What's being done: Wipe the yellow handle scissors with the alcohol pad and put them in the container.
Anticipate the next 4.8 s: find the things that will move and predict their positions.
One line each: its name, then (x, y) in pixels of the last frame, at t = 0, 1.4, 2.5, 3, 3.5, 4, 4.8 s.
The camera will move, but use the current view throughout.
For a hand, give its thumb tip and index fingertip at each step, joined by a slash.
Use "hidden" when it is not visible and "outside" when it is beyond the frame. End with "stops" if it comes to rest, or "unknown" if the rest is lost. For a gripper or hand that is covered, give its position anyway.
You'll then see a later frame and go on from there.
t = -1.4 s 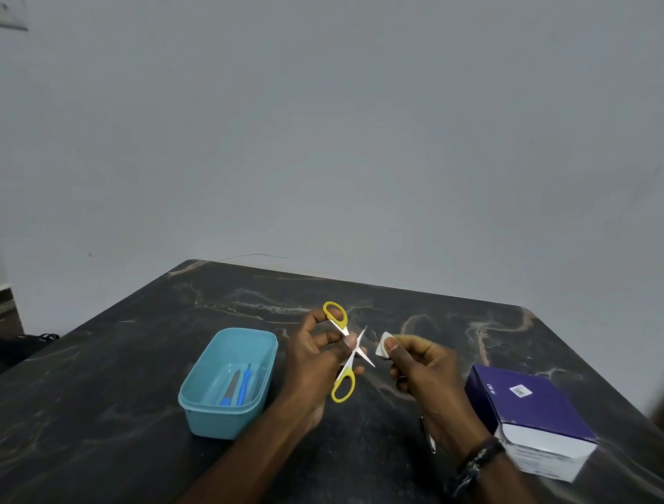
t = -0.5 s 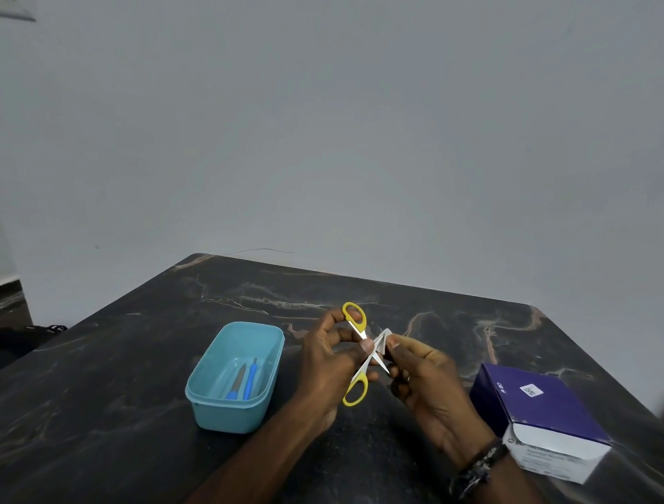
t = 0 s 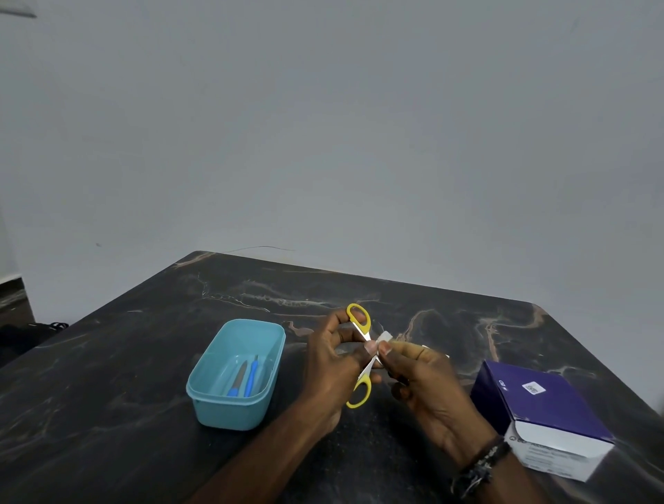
yellow-handled scissors: (371, 355) (374, 353) (359, 340) (363, 336) (363, 336) (362, 336) (368, 336)
white alcohol pad: (383, 341) (389, 337) (383, 346) (374, 353) (374, 355) (373, 359) (368, 365)
left hand: (383, 344)/(368, 319) (374, 342)/(366, 318) (357, 334)/(358, 325) (362, 337)/(367, 328) (361, 337)/(365, 328) (361, 336)/(364, 326) (366, 340)/(370, 331)
right hand: (379, 346)/(368, 350) (382, 340)/(372, 350) (384, 343)/(380, 363) (375, 352)/(369, 370) (377, 352)/(372, 372) (376, 356)/(370, 376) (369, 356)/(365, 377)

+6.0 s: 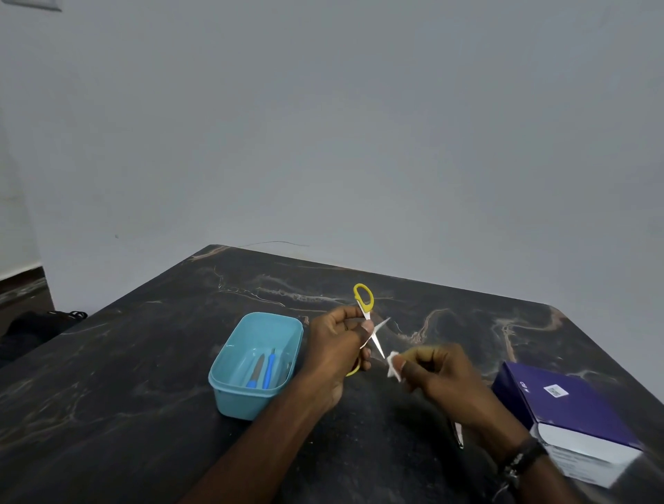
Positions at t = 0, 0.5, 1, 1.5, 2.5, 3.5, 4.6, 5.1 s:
yellow-handled scissors: (369, 329) (397, 349) (401, 351) (403, 353) (406, 365) (388, 327) (380, 328) (373, 328)
white alcohol pad: (393, 366) (423, 333) (411, 342) (405, 344) (416, 338) (425, 330) (424, 332) (390, 362)
left hand: (372, 324)/(373, 314) (399, 358)/(397, 332) (403, 362)/(402, 327) (407, 369)/(408, 330) (407, 381)/(406, 331) (388, 322)/(377, 318) (372, 328)/(374, 321) (369, 325)/(362, 292)
right hand: (393, 357)/(390, 376) (427, 330)/(422, 331) (415, 338)/(409, 345) (404, 345)/(399, 356) (412, 339)/(406, 351) (417, 335)/(410, 340) (420, 329)/(414, 338) (387, 364)/(390, 379)

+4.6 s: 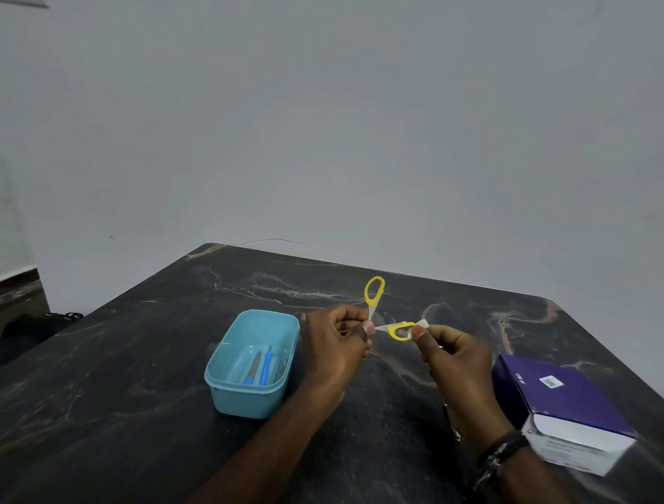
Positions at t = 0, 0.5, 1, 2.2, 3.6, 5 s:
yellow-handled scissors: (377, 323) (369, 323) (375, 328) (390, 344) (391, 353) (359, 321)
white alcohol pad: (420, 326) (386, 356) (385, 357) (389, 351) (406, 331) (400, 337)
left hand: (368, 323)/(370, 316) (365, 320)/(357, 287) (369, 328)/(375, 314) (384, 344)/(394, 321) (386, 351)/(395, 326) (355, 311)/(348, 303)
right hand: (416, 323)/(410, 332) (383, 359)/(386, 374) (381, 359)/(382, 374) (386, 351)/(384, 364) (406, 333)/(398, 340) (397, 339)/(393, 348)

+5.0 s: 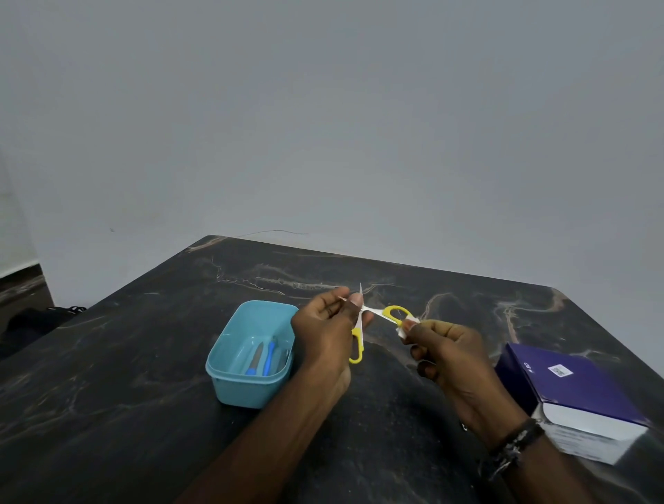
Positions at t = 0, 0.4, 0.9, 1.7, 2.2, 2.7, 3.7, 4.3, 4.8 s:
yellow-handled scissors: (364, 311) (372, 299) (364, 298) (386, 306) (389, 312) (403, 327) (408, 337) (415, 342) (415, 343)
white alcohol pad: (406, 326) (409, 323) (386, 335) (402, 333) (402, 330) (404, 327) (415, 318) (425, 315) (426, 314)
left hand: (360, 300)/(352, 293) (391, 313)/(381, 296) (383, 311)/(378, 276) (394, 331)/(401, 305) (402, 333)/(408, 310) (411, 346)/(417, 321) (412, 357)/(430, 332) (419, 363)/(437, 332) (422, 367)/(440, 326)
right hand: (403, 329)/(399, 338) (406, 323)/(397, 329) (384, 331)/(380, 347) (398, 332)/(394, 343) (400, 333)/(395, 339) (404, 327)/(397, 331) (414, 318)/(405, 326) (422, 314)/(412, 326) (424, 312)/(414, 324)

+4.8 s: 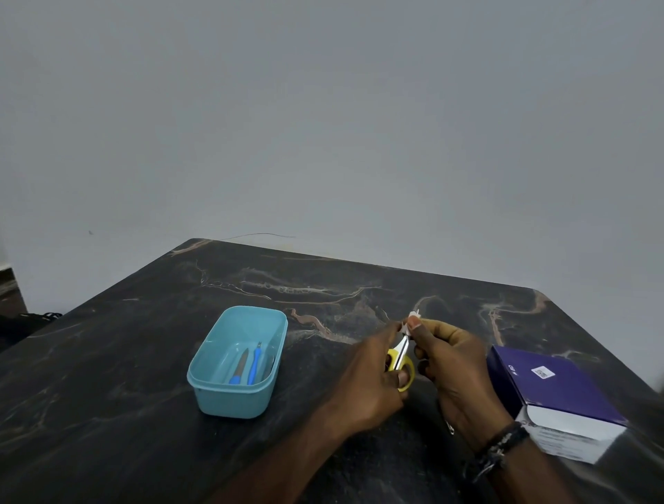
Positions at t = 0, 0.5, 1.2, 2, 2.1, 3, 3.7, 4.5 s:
yellow-handled scissors: (403, 348) (389, 313) (359, 303) (375, 325) (375, 325) (379, 332) (376, 335) (382, 338)
white alcohol pad: (413, 318) (424, 314) (414, 319) (389, 334) (399, 324) (382, 347) (381, 334) (392, 326)
left hand: (409, 372)/(426, 330) (381, 318)/(366, 295) (344, 298)/(342, 277) (349, 308)/(361, 279) (349, 310)/(360, 281) (353, 311)/(367, 290) (373, 316)/(379, 295) (371, 331)/(386, 295)
right hand: (411, 316)/(401, 328) (420, 310)/(413, 319) (413, 314)/(406, 328) (390, 328)/(383, 342) (399, 318)/(392, 332) (381, 342)/(377, 354) (378, 337)/(372, 339) (390, 325)/(383, 329)

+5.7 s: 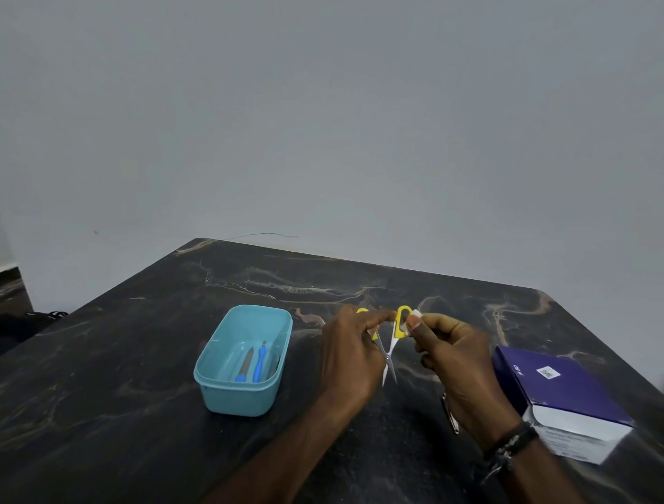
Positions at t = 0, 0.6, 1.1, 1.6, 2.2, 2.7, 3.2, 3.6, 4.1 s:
yellow-handled scissors: (388, 348) (380, 323) (366, 307) (354, 306) (369, 312) (383, 318) (387, 325) (396, 324) (393, 324)
white alcohol pad: (414, 318) (422, 315) (407, 319) (392, 327) (398, 327) (391, 333) (390, 336) (403, 324) (429, 318)
left hand: (376, 335)/(398, 304) (381, 313)/(358, 291) (380, 311)/(370, 305) (370, 309)/(354, 297) (379, 321)/(349, 279) (382, 327)/(387, 314) (392, 329)/(399, 321) (403, 341)/(411, 322) (387, 337)/(403, 326)
right hand: (410, 314)/(402, 320) (415, 313)/(407, 319) (401, 319)/(394, 325) (390, 326)/(384, 332) (393, 329)/(388, 332) (385, 335)/(381, 338) (383, 337)/(380, 344) (399, 325)/(391, 331) (429, 311)/(431, 300)

